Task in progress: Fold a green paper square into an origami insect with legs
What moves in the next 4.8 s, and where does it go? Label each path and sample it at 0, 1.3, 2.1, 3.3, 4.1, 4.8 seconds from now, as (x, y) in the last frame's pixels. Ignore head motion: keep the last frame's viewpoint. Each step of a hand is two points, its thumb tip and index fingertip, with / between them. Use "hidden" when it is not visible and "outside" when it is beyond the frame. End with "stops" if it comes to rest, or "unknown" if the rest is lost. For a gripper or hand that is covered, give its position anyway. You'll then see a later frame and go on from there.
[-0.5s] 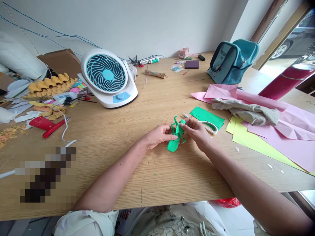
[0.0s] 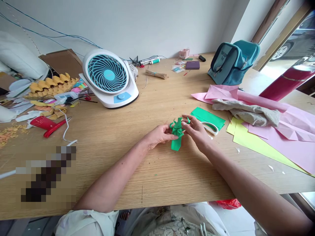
green origami insect: (177, 134) (171, 130) (171, 128) (175, 127) stops
left hand: (181, 138)/(179, 132) (170, 121)/(170, 126) (166, 127)/(169, 125) (169, 127)/(169, 123) (167, 133)/(170, 129) (171, 134)/(171, 135)
right hand: (181, 122)/(182, 117) (175, 133)/(174, 130) (176, 130)/(176, 130) (176, 131)/(176, 125) (176, 130)/(175, 128) (178, 130)/(176, 130)

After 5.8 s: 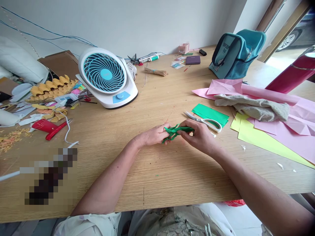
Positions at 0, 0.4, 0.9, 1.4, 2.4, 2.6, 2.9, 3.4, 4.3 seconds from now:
left hand: (172, 134)/(171, 137) (170, 135)/(171, 140) (170, 135)/(173, 138) (169, 137)/(175, 138) (171, 138)/(177, 138) (171, 138)/(180, 133) stops

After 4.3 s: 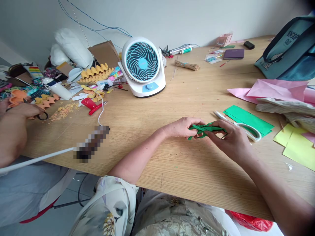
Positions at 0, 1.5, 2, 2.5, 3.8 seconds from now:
left hand: (195, 133)/(209, 130) (192, 136)/(206, 131) (192, 135)/(204, 134) (192, 133)/(208, 127) (199, 133)/(206, 129)

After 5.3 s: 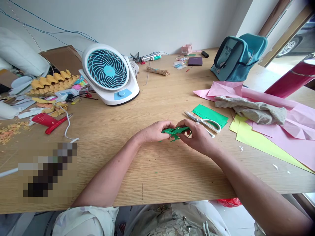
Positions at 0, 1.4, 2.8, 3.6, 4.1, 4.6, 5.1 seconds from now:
green origami insect: (176, 132) (177, 131) (182, 144) (185, 128) (181, 128) (183, 128) (177, 128)
left hand: (170, 137)/(175, 134) (174, 137)/(173, 132) (173, 129)/(173, 135) (173, 118)/(174, 118) (183, 124)/(180, 127) stops
right hand: (179, 134)/(178, 131) (179, 133)/(179, 130) (180, 126)/(182, 131) (187, 119)/(189, 124) (184, 121)/(187, 125) (183, 121)/(186, 125) (180, 124)/(182, 118)

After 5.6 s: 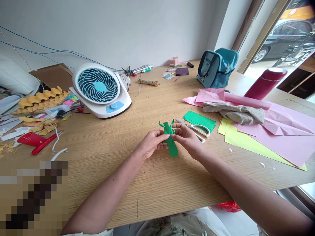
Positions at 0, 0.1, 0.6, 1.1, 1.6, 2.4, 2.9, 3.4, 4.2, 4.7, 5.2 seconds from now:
left hand: (173, 135)/(170, 135) (173, 135)/(170, 136) (170, 130)/(169, 130) (172, 136)/(169, 134) (171, 139)/(170, 131) (165, 133)/(169, 135) (171, 141)/(168, 140) (162, 143)/(166, 142) (164, 143)/(167, 142) (161, 142)/(167, 141) (168, 139)/(168, 139)
right hand: (169, 134)/(172, 128) (169, 134)/(172, 128) (172, 131)/(174, 125) (174, 130)/(174, 126) (174, 132)/(177, 127) (170, 134)/(171, 130) (170, 135)/(170, 131) (169, 142)/(169, 137) (169, 144)/(170, 137) (169, 144)/(170, 139) (170, 133)/(173, 137)

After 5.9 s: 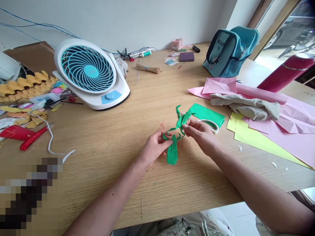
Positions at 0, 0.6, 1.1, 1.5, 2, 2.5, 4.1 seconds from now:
green origami insect: (177, 133) (167, 140) (167, 141) (172, 138) (166, 135) (164, 136) (167, 143)
left hand: (174, 142)/(172, 135) (168, 132)/(166, 132) (167, 136)/(167, 135) (170, 138)/(170, 135) (158, 128)/(158, 127) unknown
right hand: (181, 125)/(185, 131) (176, 135)/(177, 134) (172, 146)/(171, 132) (171, 139)/(171, 135) (170, 140)/(174, 139) (166, 143)/(169, 144) (165, 145)/(166, 145)

